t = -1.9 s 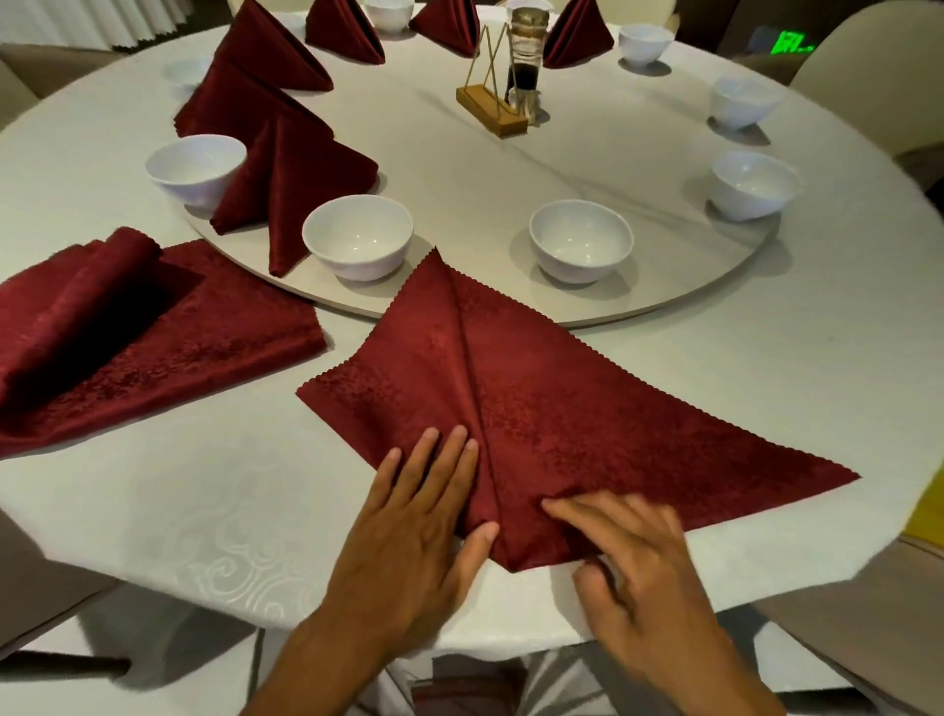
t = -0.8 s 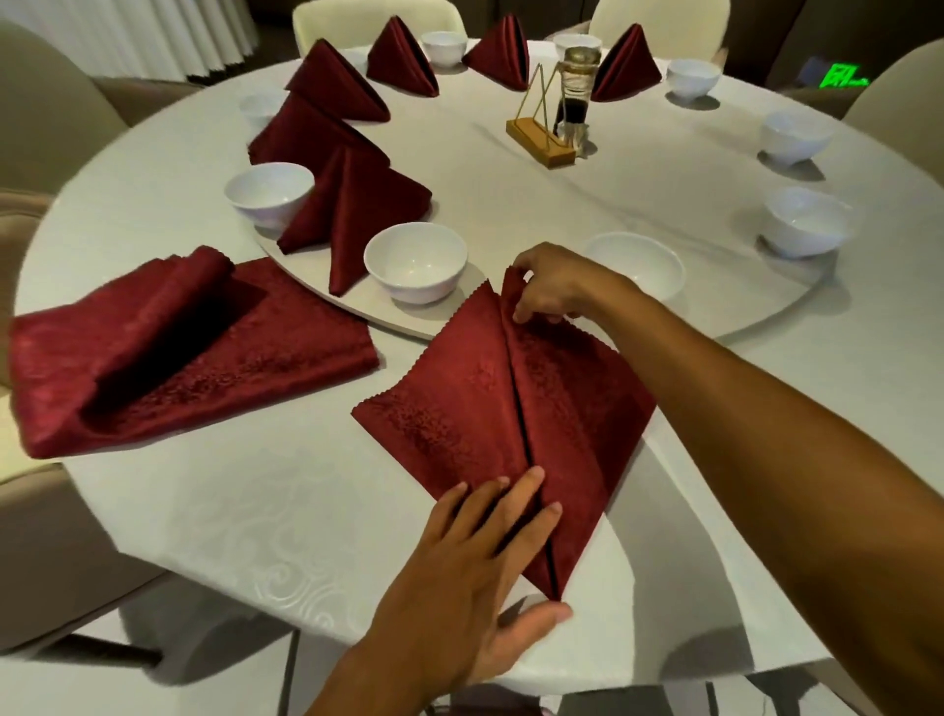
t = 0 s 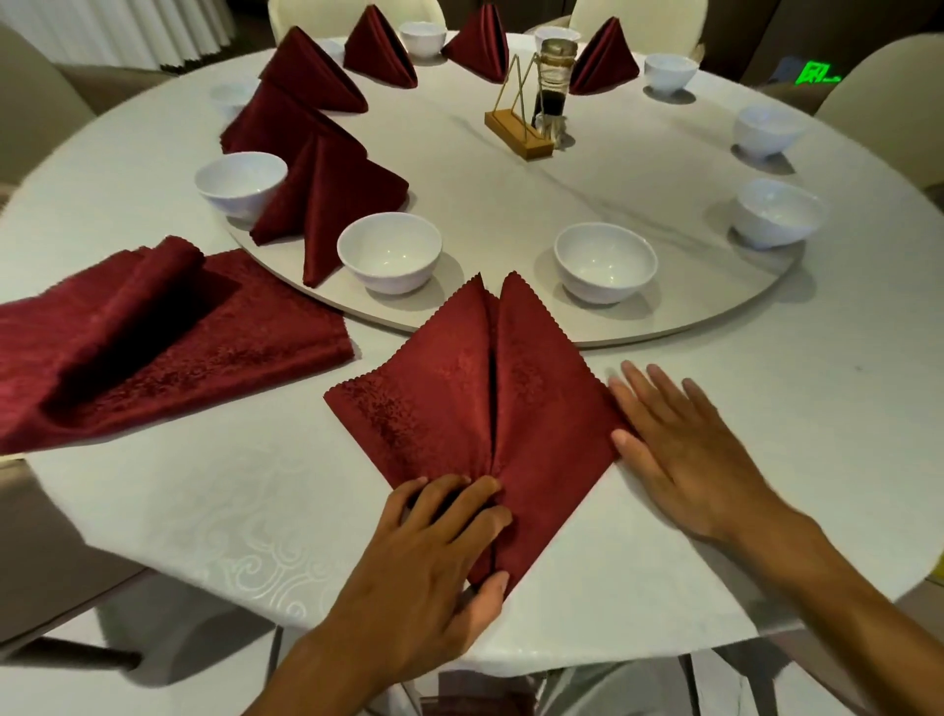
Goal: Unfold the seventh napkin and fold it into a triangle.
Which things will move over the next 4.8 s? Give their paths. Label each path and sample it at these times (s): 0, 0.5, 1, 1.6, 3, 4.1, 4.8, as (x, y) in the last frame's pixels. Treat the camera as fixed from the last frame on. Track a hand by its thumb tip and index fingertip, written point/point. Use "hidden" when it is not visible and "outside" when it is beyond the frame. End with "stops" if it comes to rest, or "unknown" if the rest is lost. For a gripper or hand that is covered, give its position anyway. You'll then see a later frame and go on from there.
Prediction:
dark red cloth napkin: (487, 413) (493, 408) (543, 446) (525, 525) (530, 552) (529, 506) (540, 527)
left hand: (502, 582)/(508, 525) (485, 583)/(498, 509) (499, 476)/(542, 447) (517, 397)/(522, 404) (519, 419)/(526, 367) (456, 415)/(461, 409) (429, 546)/(449, 526)
right hand: (625, 423)/(618, 369) (519, 567)/(502, 482) (624, 457)/(596, 439) (620, 471)/(621, 478) (538, 414)/(546, 356) (569, 388)/(577, 384) (623, 567)/(609, 557)

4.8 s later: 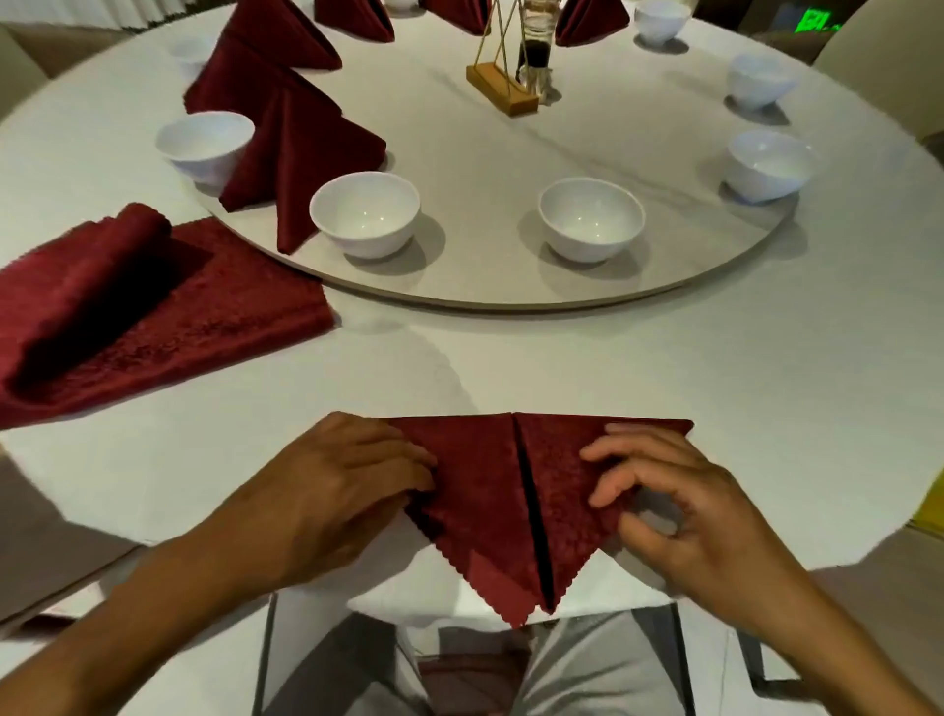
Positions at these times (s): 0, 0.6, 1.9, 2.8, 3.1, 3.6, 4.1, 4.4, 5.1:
dark red cloth napkin: (524, 487) (531, 454) (528, 458) (522, 424) (525, 421) (523, 422) (551, 439) (523, 418) (517, 409)
left hand: (411, 509)/(432, 489) (447, 493)/(468, 426) (514, 442)/(531, 386) (514, 393)/(517, 376) (528, 387)/(512, 383) (500, 391)/(531, 387) (531, 421)/(577, 364) (498, 446)/(499, 376) (517, 435)/(507, 370)
right hand: (608, 523)/(593, 514) (551, 520)/(550, 451) (565, 423)/(565, 361) (517, 486)/(528, 455) (518, 485)/(527, 463) (506, 499)/(519, 459) (559, 453)/(551, 415) (565, 428)/(570, 381) (535, 410)/(542, 354)

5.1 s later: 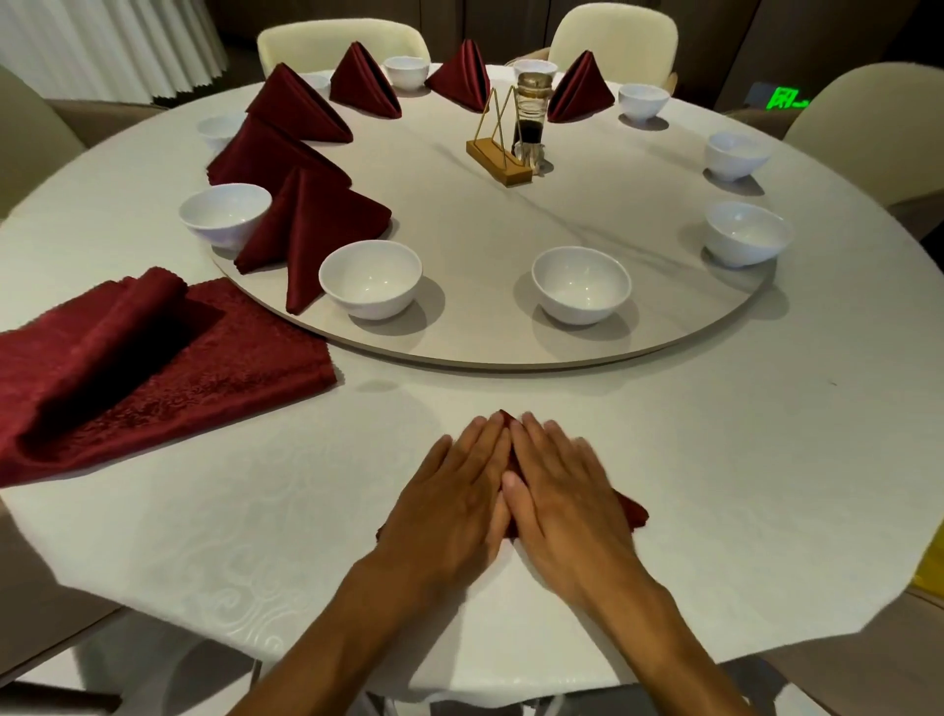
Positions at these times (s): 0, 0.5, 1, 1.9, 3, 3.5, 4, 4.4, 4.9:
dark red cloth napkin: (512, 469) (498, 469) (499, 522) (541, 519) (524, 490) (443, 260) (451, 233) (465, 221) (119, 171)
left hand: (512, 497)/(502, 430) (481, 522)/(486, 452) (485, 477)/(475, 466) (490, 509)/(506, 448) (451, 482)/(442, 438) (480, 348)/(465, 355) (434, 323)/(425, 320) (434, 343)/(429, 320) (493, 398)/(481, 342)
right hand: (529, 471)/(536, 414) (532, 500)/(543, 432) (538, 502)/(541, 463) (565, 446)/(546, 445) (507, 441)/(525, 437) (466, 240)/(492, 245) (487, 326)/(505, 329) (509, 329)/(527, 328) (607, 394)/(609, 373)

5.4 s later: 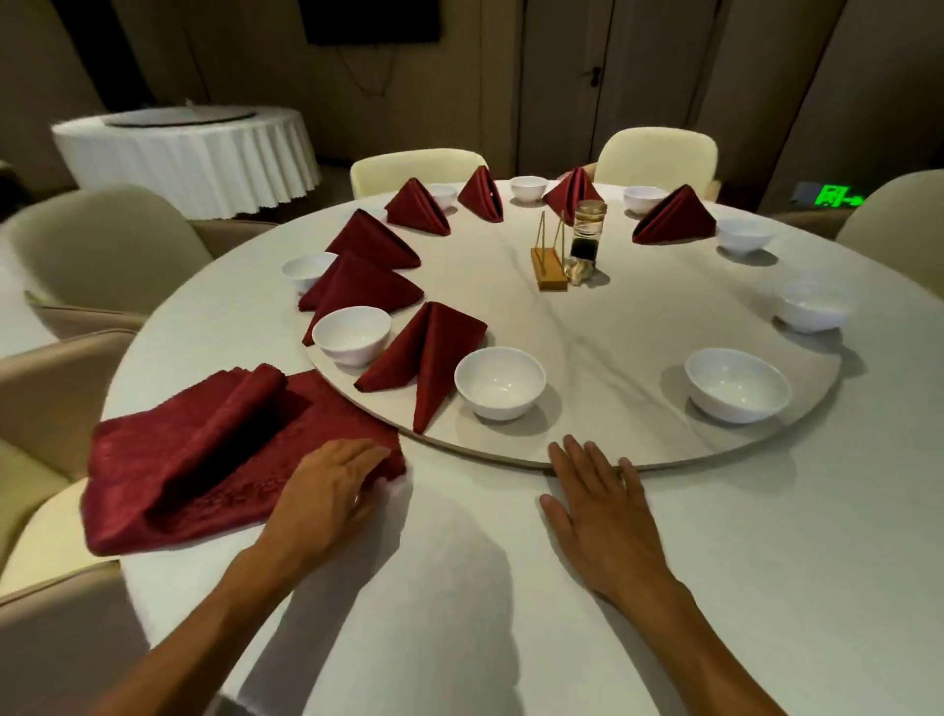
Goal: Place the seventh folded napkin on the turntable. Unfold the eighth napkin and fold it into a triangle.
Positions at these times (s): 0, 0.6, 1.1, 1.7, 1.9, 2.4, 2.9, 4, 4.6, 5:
dark red cloth napkin: (236, 458) (243, 471) (250, 505) (261, 528) (257, 534) (268, 578) (281, 601) (497, 653) (511, 656) (507, 659)
round marble turntable: (561, 307) (513, 316) (513, 316) (534, 315) (535, 316) (539, 320) stops
left hand: (370, 471)/(361, 458) (278, 549)/(281, 545) (226, 505)/(235, 481) (352, 550)/(351, 491) (330, 596)/(328, 552) (393, 637)/(363, 650) (309, 508)/(319, 507) (359, 566)/(348, 537) (386, 542)/(370, 508) (384, 523)/(387, 512)
right hand: (544, 484)/(552, 435) (399, 466)/(408, 437) (358, 575)/(361, 582) (431, 473)/(454, 423) (448, 474)/(464, 427) (537, 492)/(552, 444) (399, 681)/(384, 626) (575, 645)/(568, 558) (608, 525)/(624, 523) (676, 510)/(683, 514)

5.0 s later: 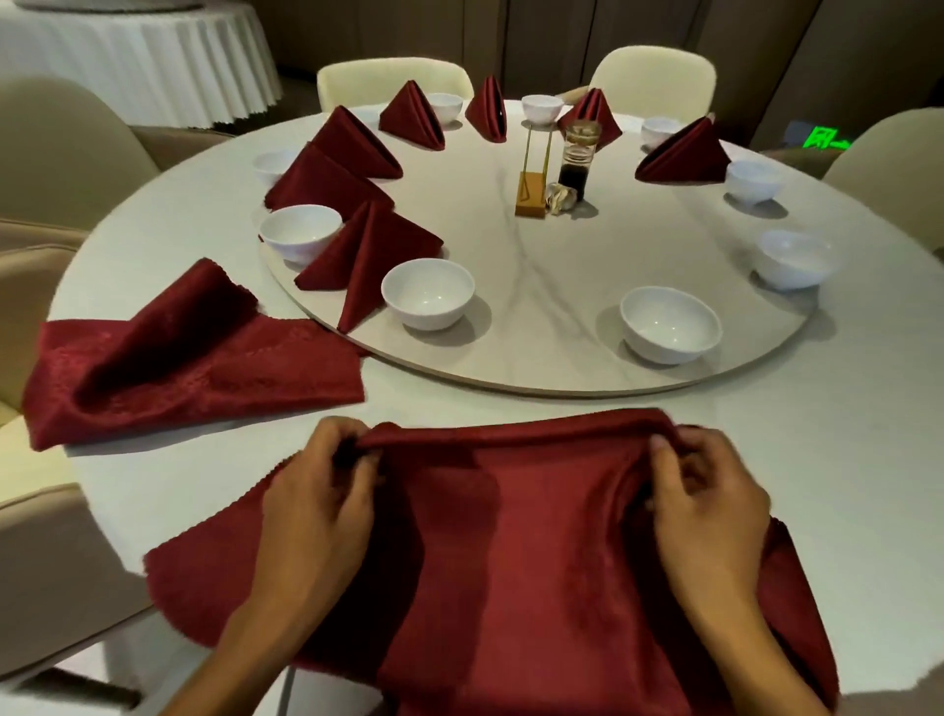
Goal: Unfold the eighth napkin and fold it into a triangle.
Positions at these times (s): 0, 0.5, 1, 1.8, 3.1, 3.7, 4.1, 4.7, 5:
dark red cloth napkin: (494, 561) (513, 451) (527, 492) (536, 475) (521, 464) (528, 461) (529, 459) (533, 458) (527, 443)
left hand: (371, 435)/(373, 425) (462, 509)/(467, 466) (405, 581)/(396, 591) (459, 601)/(471, 582) (410, 404)/(421, 366) (413, 394)/(429, 367) (413, 388)/(433, 371) (456, 422)/(461, 402) (541, 542)/(545, 486)
right hand: (665, 425)/(670, 430) (613, 484)/(608, 450) (660, 631)/(667, 634) (667, 560)/(644, 529) (529, 365)/(538, 341) (524, 366)/(539, 335) (527, 360)/(539, 329) (527, 352)/(544, 321) (550, 504)/(551, 458)

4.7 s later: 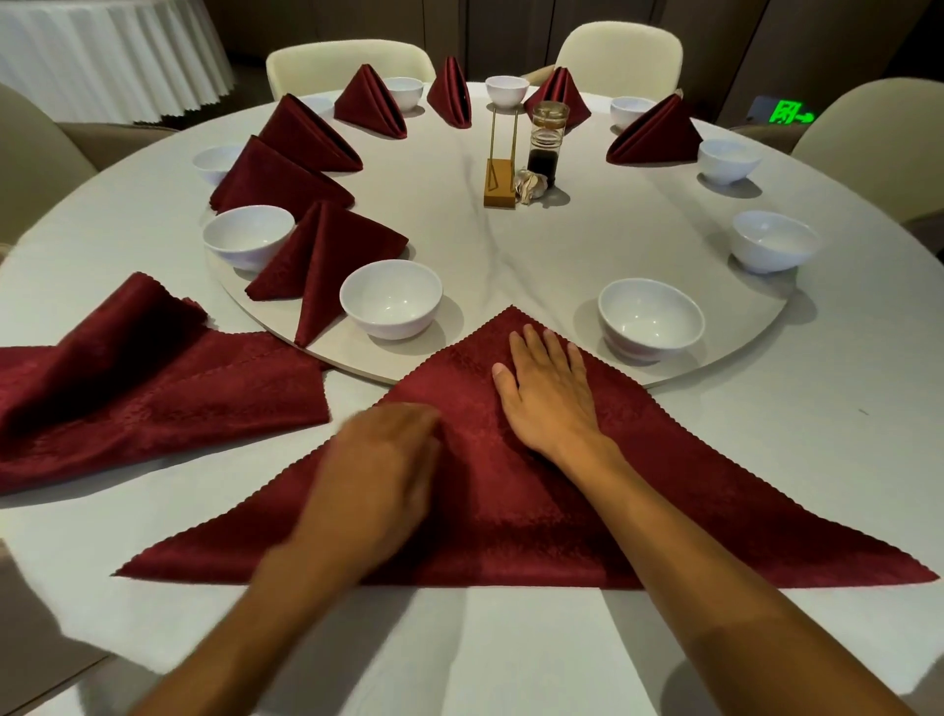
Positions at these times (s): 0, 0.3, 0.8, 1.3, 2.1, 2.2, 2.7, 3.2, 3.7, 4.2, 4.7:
dark red cloth napkin: (513, 472) (505, 461) (505, 473) (523, 466) (517, 476) (520, 479) (543, 479) (583, 476) (571, 473) (568, 472) (576, 472)
left hand: (426, 446)/(432, 421) (526, 567)/(527, 504) (542, 572)/(538, 508) (533, 558)/(540, 486) (160, 535)/(187, 510) (158, 502)/(173, 492) (421, 312)/(423, 308) (506, 338)/(493, 275) (377, 449)/(381, 422) (373, 431)/(369, 416) (412, 480)/(391, 407)
right hand: (501, 360)/(518, 324) (532, 533)/(531, 476) (657, 587)/(656, 511) (582, 549)/(603, 476) (528, 583)/(551, 513) (464, 623)/(498, 559) (501, 608)/(512, 560) (550, 551)/(539, 555) (538, 556)/(535, 553) (553, 585)/(548, 544) (553, 591)/(548, 551)

